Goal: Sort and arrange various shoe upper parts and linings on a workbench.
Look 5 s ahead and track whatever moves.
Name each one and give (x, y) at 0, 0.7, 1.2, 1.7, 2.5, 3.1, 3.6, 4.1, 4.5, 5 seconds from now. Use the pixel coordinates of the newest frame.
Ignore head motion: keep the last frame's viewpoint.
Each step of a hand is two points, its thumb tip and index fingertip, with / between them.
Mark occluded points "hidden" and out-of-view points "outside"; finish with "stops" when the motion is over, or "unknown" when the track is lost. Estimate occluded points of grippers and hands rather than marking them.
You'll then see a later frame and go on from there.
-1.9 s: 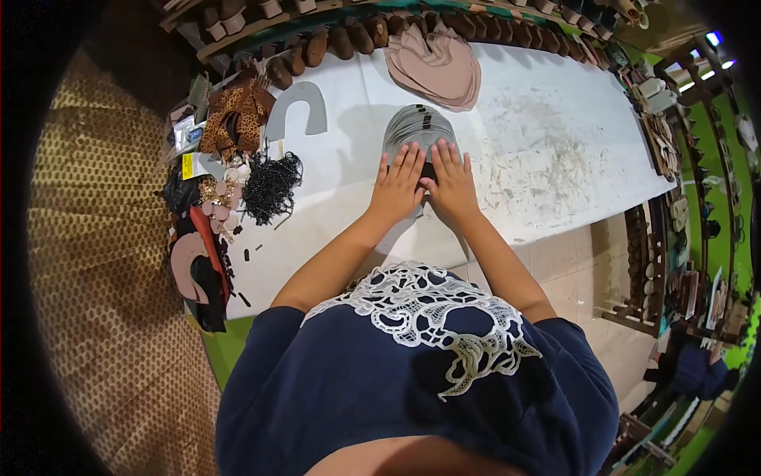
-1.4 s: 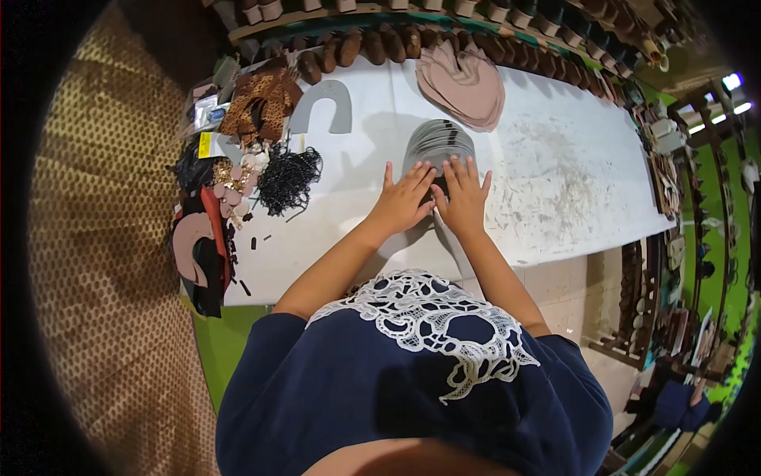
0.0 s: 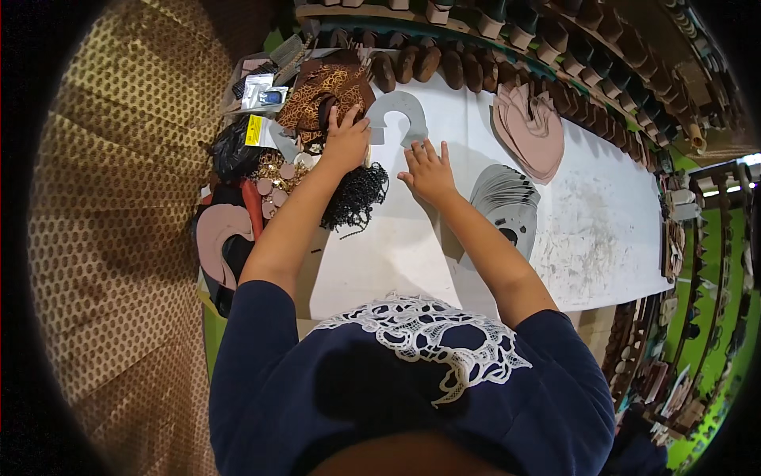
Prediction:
grey U-shaped shoe upper: (398, 101) (406, 145) (405, 212) (401, 215) (408, 219) stops
small black strip: hidden hidden hidden hidden hidden hidden hidden (301, 232) (346, 253) (373, 255)
left hand: (363, 143)/(364, 132) (381, 207)/(381, 186) (374, 284)/(371, 267) (402, 256)/(399, 230) (308, 258)/(307, 247) (253, 250)/(250, 237) (252, 250)/(248, 237) (288, 244)/(287, 230) (336, 254)/(334, 251) (369, 262)/(368, 256)
right hand: (398, 175)/(410, 151) (418, 227)/(430, 196) (425, 292)/(430, 269) (405, 255)/(412, 223) (334, 252)/(333, 241) (288, 235)/(280, 224) (284, 228)/(278, 220) (306, 242)/(311, 233) (355, 263)/(358, 256) (380, 262)/(380, 257)

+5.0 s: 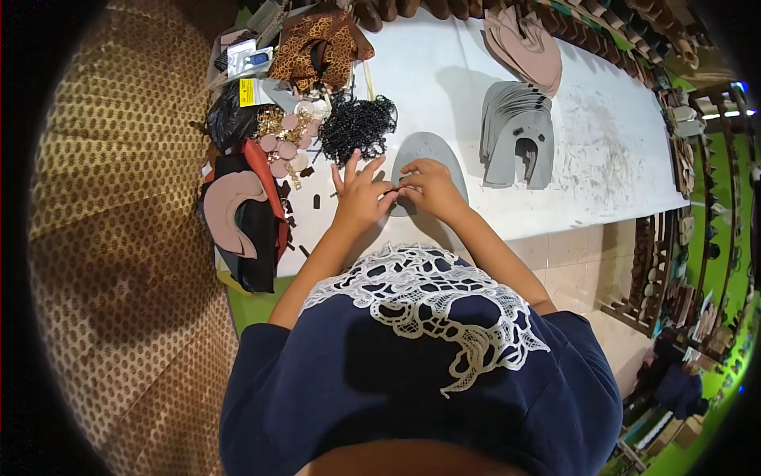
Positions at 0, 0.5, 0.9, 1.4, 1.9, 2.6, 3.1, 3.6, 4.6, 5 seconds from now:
grey U-shaped shoe upper: (424, 145) (424, 145) (424, 145) (422, 146) (429, 145) (432, 148) (431, 151) (440, 163) (433, 157) (436, 151)
small black strip: (396, 188) (427, 170) (445, 165) (436, 154) hidden hidden hidden hidden hidden (436, 157)
left hand: (393, 196)/(390, 190) (419, 181)/(414, 177) (424, 175)/(414, 163) (416, 166)/(405, 145) (420, 154)/(411, 132) (423, 156)/(416, 148) (428, 162)/(418, 152) (433, 156)/(424, 155) (423, 154)/(421, 154) (416, 152)/(415, 151)
right hand: (404, 193)/(404, 189) (428, 173)/(429, 167) (445, 162)/(447, 158) (436, 155)/(439, 152) (435, 174)/(437, 161) (425, 180)/(436, 158) (429, 181)/(437, 159) (438, 189)/(448, 170) (436, 187)/(446, 164) (437, 186)/(442, 161)

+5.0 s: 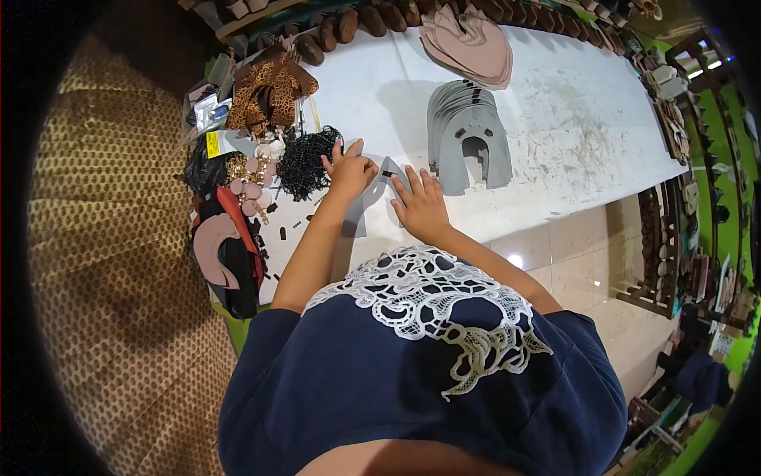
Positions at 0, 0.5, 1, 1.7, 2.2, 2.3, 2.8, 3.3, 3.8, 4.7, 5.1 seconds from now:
grey U-shaped shoe upper: (388, 168) (387, 168) (386, 168) (382, 166) (379, 167) (377, 167) (372, 168) stops
small black strip: (309, 218) (309, 218) (309, 218) (309, 218) (309, 218) (309, 218) (309, 218) (309, 221) (312, 222) (356, 179) (359, 177)
left hand: (374, 172)/(373, 171) (375, 172)/(373, 172) (371, 169)/(368, 171) (377, 170)/(368, 167) (367, 164)/(361, 152) (366, 167)/(361, 151) (386, 209)/(369, 178) (320, 218)/(321, 210) (330, 220)/(327, 219) (359, 185)/(357, 186) (357, 185)/(355, 185)

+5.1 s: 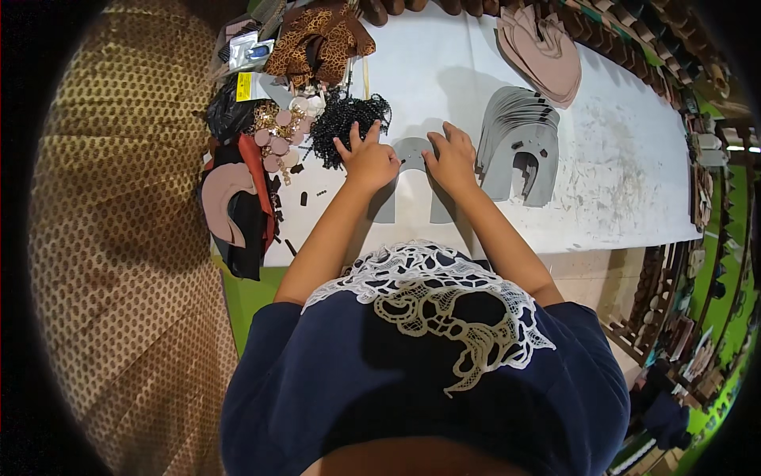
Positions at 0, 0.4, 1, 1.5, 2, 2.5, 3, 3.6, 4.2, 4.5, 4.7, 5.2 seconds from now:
grey U-shaped shoe upper: (413, 152) (405, 152) (409, 152) (414, 148) (396, 159) (403, 154) (409, 153) stops
small black strip: hidden hidden hidden hidden hidden hidden (424, 169) (428, 167) (427, 160) (427, 156) (427, 154) (429, 163)
left hand: (393, 163)/(391, 162) (397, 166)/(399, 162) (395, 179)/(401, 162) (400, 181)/(405, 160) (394, 191)/(393, 181) (395, 188)/(402, 159) (397, 189)/(395, 155) (397, 188)/(401, 159) (396, 188)/(402, 159) (395, 187)/(401, 159) (393, 189)/(389, 156) (397, 185)/(378, 157)
right hand: (426, 154)/(431, 134) (417, 156)/(425, 147) (416, 163)/(420, 152) (410, 159)/(416, 152) (407, 157)/(405, 151) (415, 157)/(415, 155) (422, 151)/(422, 150) (418, 140)/(420, 132) (413, 151)/(422, 142) (419, 146)/(424, 134) (427, 153)/(430, 134) (421, 184)/(439, 152)

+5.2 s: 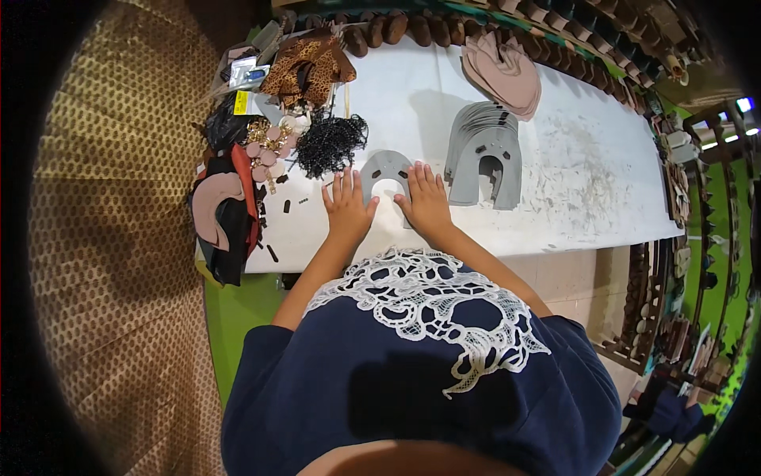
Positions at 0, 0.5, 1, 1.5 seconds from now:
grey U-shaped shoe upper: (388, 163) (387, 163) (413, 163) (492, 141)
small black strip: (403, 174) (403, 174) (428, 179) (501, 157)
small black strip: (376, 174) (377, 174) (402, 176) (475, 151)
left hand: (375, 199)/(358, 172) (366, 180)/(358, 177) (389, 189)/(382, 184) (463, 162)/(458, 148)
right hand: (397, 197)/(413, 167) (409, 183)/(415, 170) (443, 185)/(442, 179) (513, 161)/(519, 154)

